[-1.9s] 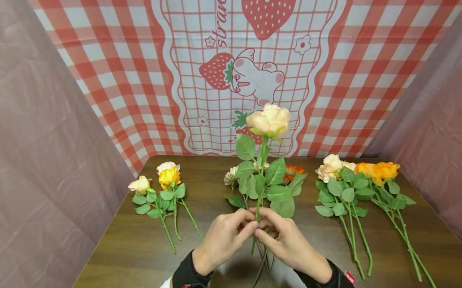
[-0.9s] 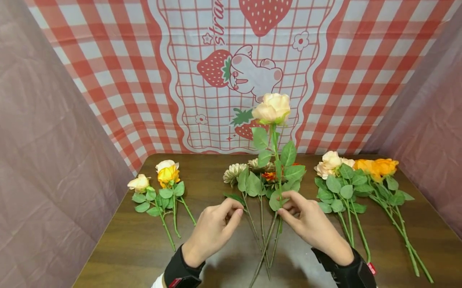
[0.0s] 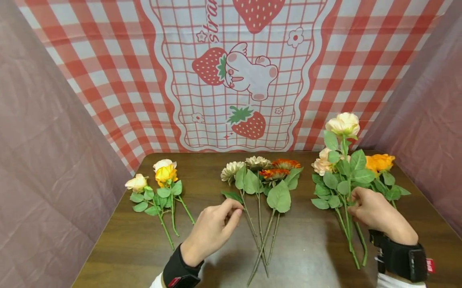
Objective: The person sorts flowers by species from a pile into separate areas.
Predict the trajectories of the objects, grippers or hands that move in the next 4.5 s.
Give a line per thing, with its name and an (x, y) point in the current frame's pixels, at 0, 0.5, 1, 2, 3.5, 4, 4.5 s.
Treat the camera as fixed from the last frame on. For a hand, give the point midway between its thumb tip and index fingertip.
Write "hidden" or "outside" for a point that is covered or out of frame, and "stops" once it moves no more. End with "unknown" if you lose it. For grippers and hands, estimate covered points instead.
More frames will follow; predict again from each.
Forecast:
leafy cream rose: (345, 164) (345, 175) (342, 180) (339, 179) stops
left hand: (247, 210) (246, 211) (247, 211) (246, 211) (178, 219) stops
right hand: (352, 205) (360, 212) (358, 215) (348, 208) (322, 192) (319, 194) (319, 193)

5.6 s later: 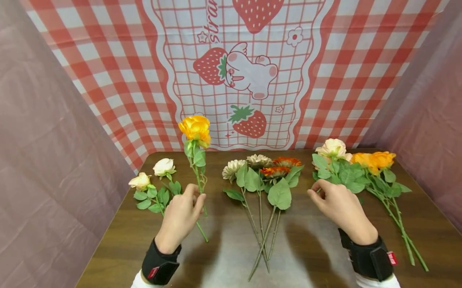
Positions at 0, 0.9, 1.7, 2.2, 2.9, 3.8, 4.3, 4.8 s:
orange rose: (197, 158) (226, 164) (247, 175) (246, 175) (361, 132) (366, 169) (361, 168) (355, 168)
left hand: (209, 194) (235, 206) (253, 218) (250, 215) (243, 210) stops
right hand: (313, 192) (252, 211) (248, 216) (252, 216) (348, 173) (379, 198) unknown

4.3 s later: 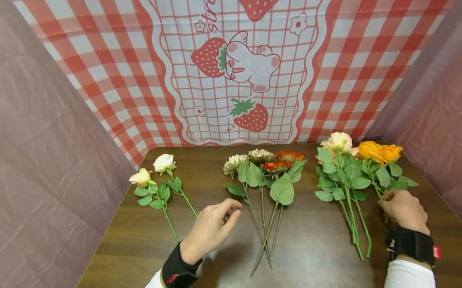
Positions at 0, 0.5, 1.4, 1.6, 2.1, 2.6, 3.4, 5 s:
pale pink rose: (178, 186) (178, 186) (178, 186) (178, 186) (176, 183) (180, 176) (199, 158) (271, 161)
left hand: (246, 209) (244, 209) (195, 187) (194, 199) (194, 204) (196, 196) (214, 192) (248, 212)

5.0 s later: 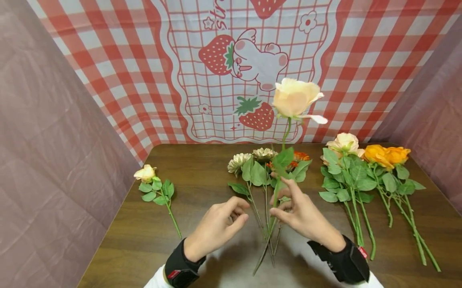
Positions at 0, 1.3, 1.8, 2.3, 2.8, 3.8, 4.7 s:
pale pink rose: (283, 160) hidden hidden (374, 175) stops
small peach rose: (162, 194) (162, 194) (162, 194) (162, 194) (162, 194) (164, 183) (200, 160)
left hand: (253, 211) (250, 209) (249, 209) (229, 197) (182, 192) (175, 201) (207, 189)

